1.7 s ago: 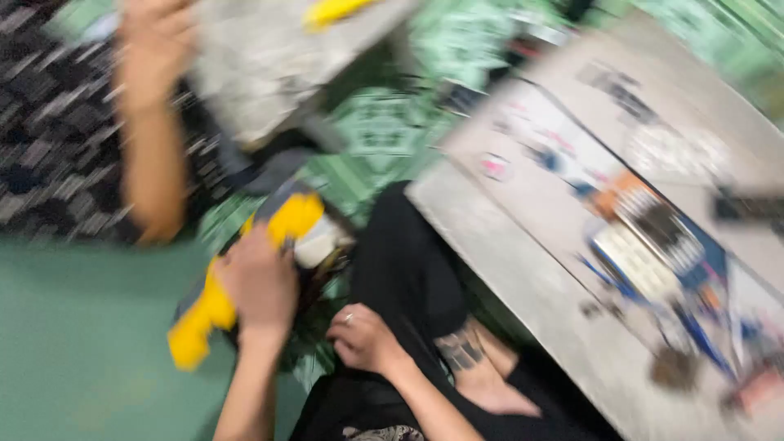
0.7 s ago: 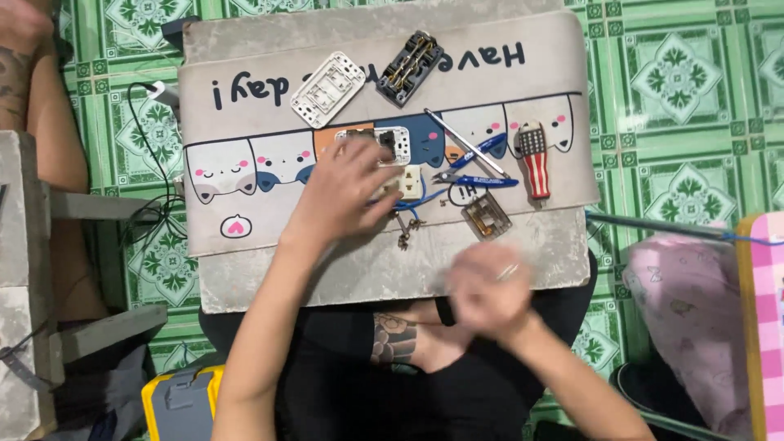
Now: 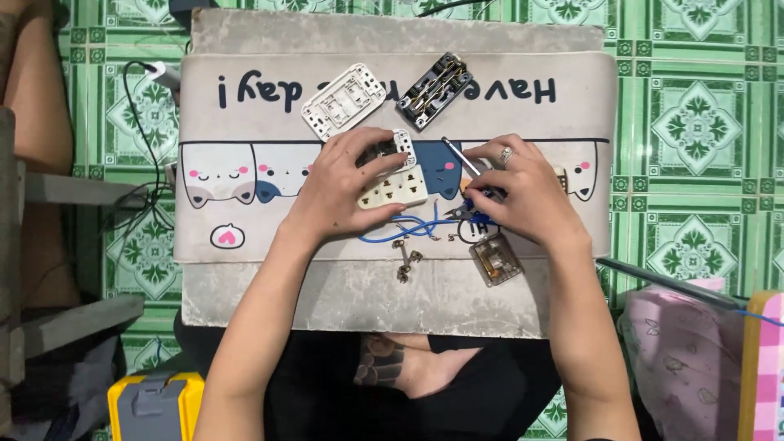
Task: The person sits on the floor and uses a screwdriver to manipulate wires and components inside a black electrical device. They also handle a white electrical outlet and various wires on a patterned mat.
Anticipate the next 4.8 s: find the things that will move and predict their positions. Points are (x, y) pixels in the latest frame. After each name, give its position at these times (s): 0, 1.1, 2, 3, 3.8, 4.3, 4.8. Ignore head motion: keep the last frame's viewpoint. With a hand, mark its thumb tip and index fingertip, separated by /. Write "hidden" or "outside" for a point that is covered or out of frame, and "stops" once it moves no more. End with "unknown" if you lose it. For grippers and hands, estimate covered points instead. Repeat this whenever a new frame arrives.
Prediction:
white socket frame with dark modules: (380, 154) (375, 150) (397, 159) (384, 158) (378, 150) stops
metal screwdriver shaft: (470, 167) (487, 185) hidden (470, 168) (476, 168) (484, 159) (482, 144)
left hand: (407, 209)/(407, 161) (378, 163)/(382, 141) (390, 191)/(384, 150) (385, 191)/(373, 152) (377, 170)/(365, 136) (388, 179)/(374, 154) (401, 212)/(389, 179)
right hand: (470, 190)/(475, 191) (588, 392)/(569, 386) (449, 170)/(446, 152) (453, 190)/(454, 183) (458, 177)/(462, 175) (486, 160)/(478, 154) (492, 145)/(481, 141)

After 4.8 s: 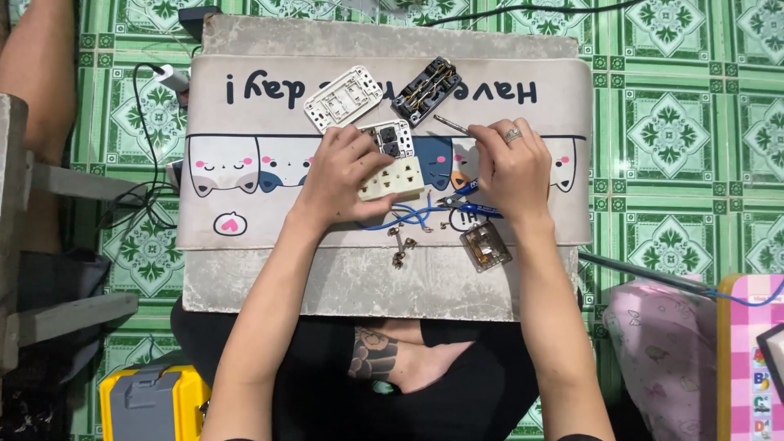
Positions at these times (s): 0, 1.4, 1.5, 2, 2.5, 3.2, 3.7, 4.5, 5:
short blue wire: (402, 222) (402, 222) (392, 224) (381, 216) (428, 170) (392, 214) (473, 158) (479, 109) (483, 121)
short blue wire: (405, 209) (405, 209) (405, 209) (377, 198) (407, 218) (414, 215) stops
left hand: (400, 195)/(388, 165) (358, 126)/(356, 137) (358, 126)/(356, 138) (361, 131)/(360, 144) (342, 147)/(374, 157) (401, 214)/(405, 197) (346, 140)/(366, 137) (421, 125)/(416, 93) (428, 116)/(420, 82)
right hand: (483, 134)/(473, 131) (423, 226)/(420, 228) (423, 227)/(420, 229) (411, 217)/(408, 220) (471, 153)/(466, 149) (427, 189)/(427, 147) (510, 136)/(513, 104) (506, 131)/(537, 99) (485, 150)/(500, 144)

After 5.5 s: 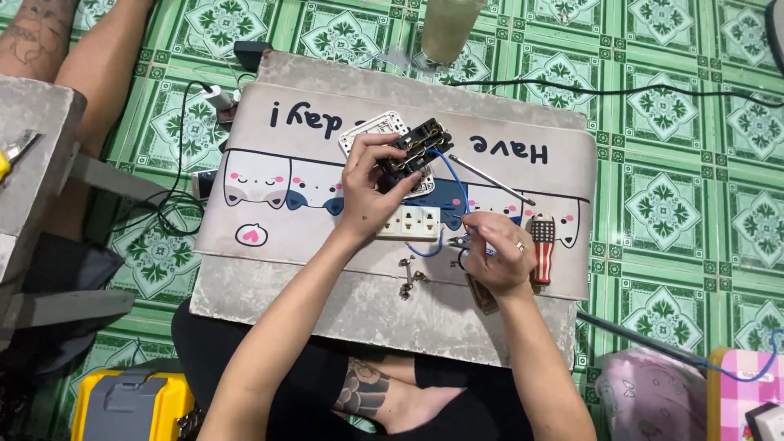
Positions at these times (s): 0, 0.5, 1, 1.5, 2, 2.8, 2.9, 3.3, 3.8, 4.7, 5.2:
black socket base with brass contacts: (414, 151) (410, 157) (407, 155) (445, 189) (438, 202) (441, 190) (439, 192) (436, 199) stops
short blue wire: (458, 180) (453, 189) (448, 190) (455, 206) (458, 210) (455, 214) (454, 215) (448, 214) (452, 217) (451, 226) (451, 225)
left hand: (419, 172)/(404, 154) (418, 173)/(402, 157) (415, 174)/(399, 157) (433, 221)/(445, 198) (440, 221)/(442, 197) (443, 219)/(455, 205) (444, 220)/(455, 204) (448, 217)/(451, 203) (446, 216)/(450, 209) (447, 215)/(446, 187) (449, 215)/(449, 197)
right hand: (471, 227)/(479, 230) (471, 227)/(478, 225) (469, 229)/(472, 228) (489, 205)/(491, 197) (468, 206)/(480, 193) (461, 211)/(463, 210) (463, 211)/(466, 206) (459, 213)/(470, 206) (456, 212)/(469, 202) (458, 213)/(464, 208) (460, 210)/(463, 212)

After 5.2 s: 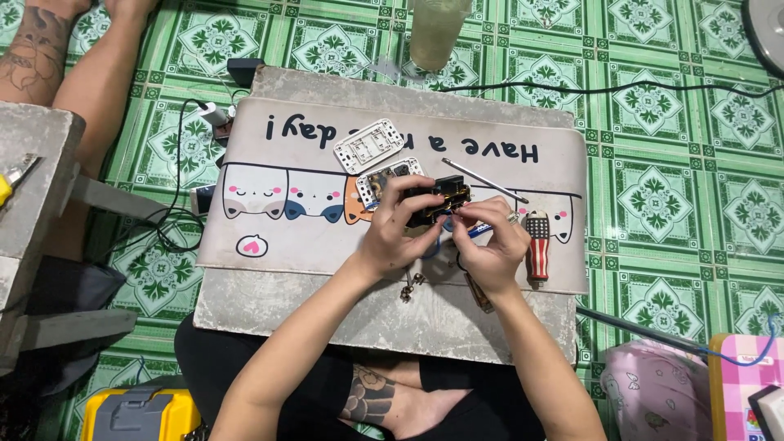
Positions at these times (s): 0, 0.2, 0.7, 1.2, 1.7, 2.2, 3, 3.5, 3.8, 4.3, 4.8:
black socket base with brass contacts: (434, 202) (433, 203) (432, 207) (438, 206) (440, 205) (435, 208) (429, 209) (388, 180) (363, 170) (396, 188) (421, 202)
short blue wire: (446, 225) (445, 227) (443, 229) hidden hidden hidden hidden hidden (384, 203) (410, 237) (429, 233)
left hand: (444, 216)/(442, 198) (442, 216)/(438, 195) (440, 214)/(433, 202) (440, 224)/(439, 215) (439, 215)/(434, 177) (437, 219)/(443, 184) (433, 227)/(446, 185) (393, 194)/(388, 149) (364, 178)/(368, 150) (396, 196)/(405, 164) (418, 210)/(425, 175)
right hand: (454, 211)/(457, 212) (455, 211)/(457, 210) (451, 216)/(446, 218) (454, 223)/(461, 220) (449, 218)/(474, 185) (446, 216)/(461, 188) (440, 218)/(446, 199) (461, 209)/(468, 189) (460, 209)/(459, 193) (426, 228)/(432, 211) (439, 222)/(436, 219)

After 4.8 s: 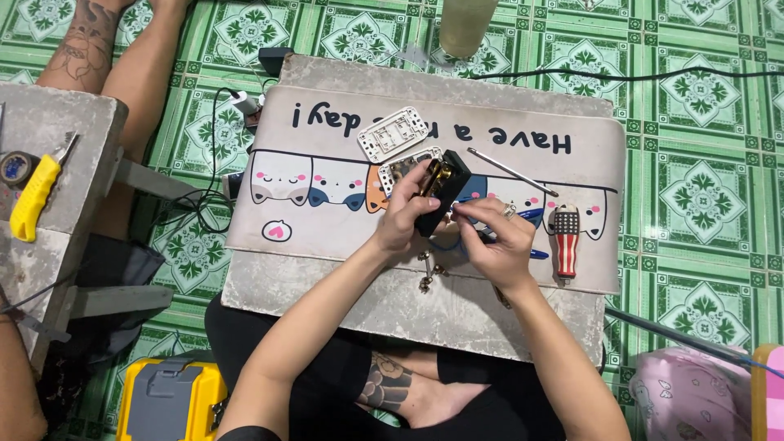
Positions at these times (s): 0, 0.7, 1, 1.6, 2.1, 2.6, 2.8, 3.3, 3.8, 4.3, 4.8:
short blue wire: (447, 223) (443, 238) (443, 237) (443, 236) (441, 237) (439, 240) (440, 239) (442, 238) (445, 236) stops

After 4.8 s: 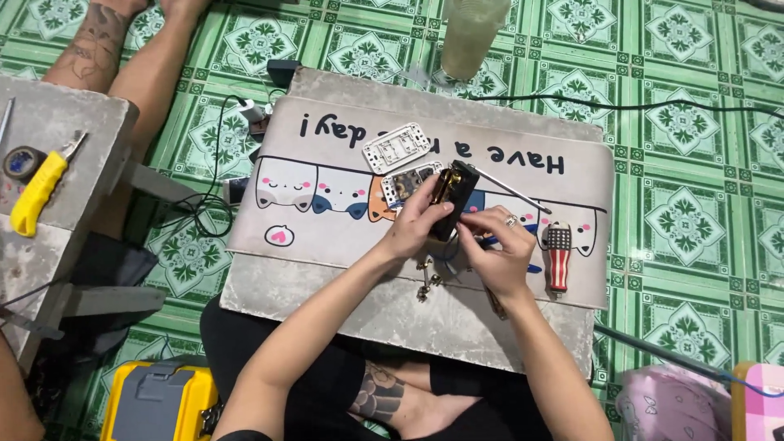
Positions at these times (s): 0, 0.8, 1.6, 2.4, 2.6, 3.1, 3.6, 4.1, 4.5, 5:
black socket base with brass contacts: (452, 200) (394, 159) stops
metal screwdriver shaft: (508, 189) (508, 189) (508, 189) (508, 189) (508, 189) (491, 178) (478, 153) (503, 145) (507, 191) (529, 202)
short blue wire: (452, 245) (423, 198) (427, 195) (422, 190) stops
left hand: (436, 203)/(440, 173) (396, 160)/(407, 132) (399, 158)/(412, 132) (396, 154)/(409, 129) stops
right hand: (459, 218)/(459, 215) (485, 219)/(485, 220) (479, 274)/(481, 269) (516, 249)/(513, 245) (552, 223)/(550, 216) (486, 164)/(478, 156) (470, 166)/(466, 164) (558, 151)/(568, 139) (555, 185)/(548, 178) (459, 185)/(454, 179)

